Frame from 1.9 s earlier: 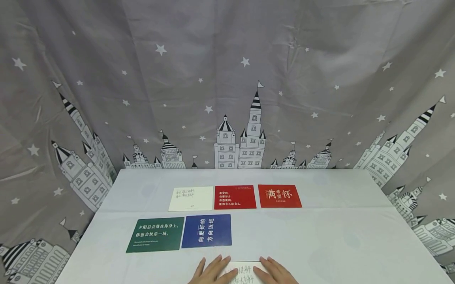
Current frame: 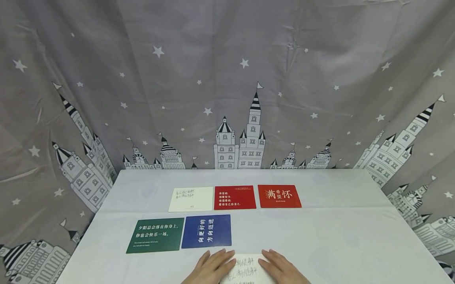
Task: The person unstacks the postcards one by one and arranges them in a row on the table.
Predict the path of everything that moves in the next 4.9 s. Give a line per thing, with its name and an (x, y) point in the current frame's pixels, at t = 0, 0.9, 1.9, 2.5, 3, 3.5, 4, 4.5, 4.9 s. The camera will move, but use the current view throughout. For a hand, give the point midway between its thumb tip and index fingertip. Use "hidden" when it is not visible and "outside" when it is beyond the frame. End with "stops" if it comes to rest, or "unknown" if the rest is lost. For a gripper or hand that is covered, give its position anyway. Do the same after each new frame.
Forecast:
white postcard with handwriting: (248, 272) (254, 265) (259, 255) (261, 244) (261, 237) (261, 233) (260, 230) stops
left hand: (230, 278) (236, 271) (237, 257) (239, 246) (240, 238) (240, 234) (239, 231) stops
right hand: (248, 279) (255, 270) (261, 258) (265, 246) (265, 239) (265, 235) (264, 231) stops

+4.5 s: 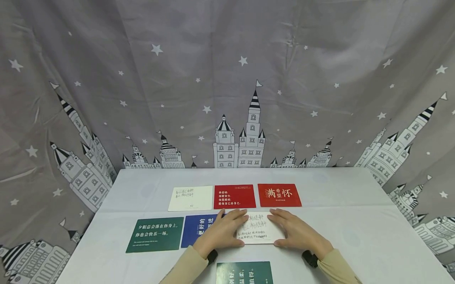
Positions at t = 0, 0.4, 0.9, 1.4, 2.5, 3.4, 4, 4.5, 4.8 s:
left hand: (238, 229) (238, 230) (237, 230) (230, 229) (223, 249) (230, 276) (227, 282) stops
right hand: (263, 229) (262, 230) (262, 230) (261, 229) (257, 241) (245, 279) outside stops

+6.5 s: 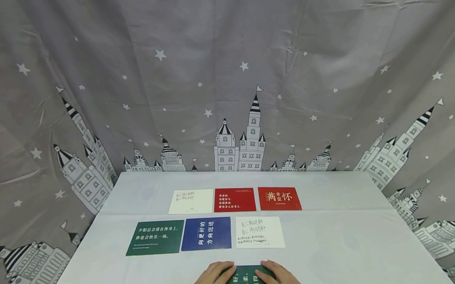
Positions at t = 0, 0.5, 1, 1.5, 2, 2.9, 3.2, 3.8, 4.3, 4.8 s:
green postcard with three lines of sideways white text: (248, 278) (257, 273) (269, 265) (279, 253) (285, 247) (295, 241) (299, 239) (305, 234) (308, 232) (311, 231)
left hand: (232, 282) (238, 276) (249, 267) (254, 252) (260, 246) (269, 241) (274, 239) (282, 234) (285, 232) (286, 231)
right hand: outside (256, 279) (267, 271) (279, 256) (285, 251) (296, 244) (299, 241) (305, 236) (308, 234) (310, 232)

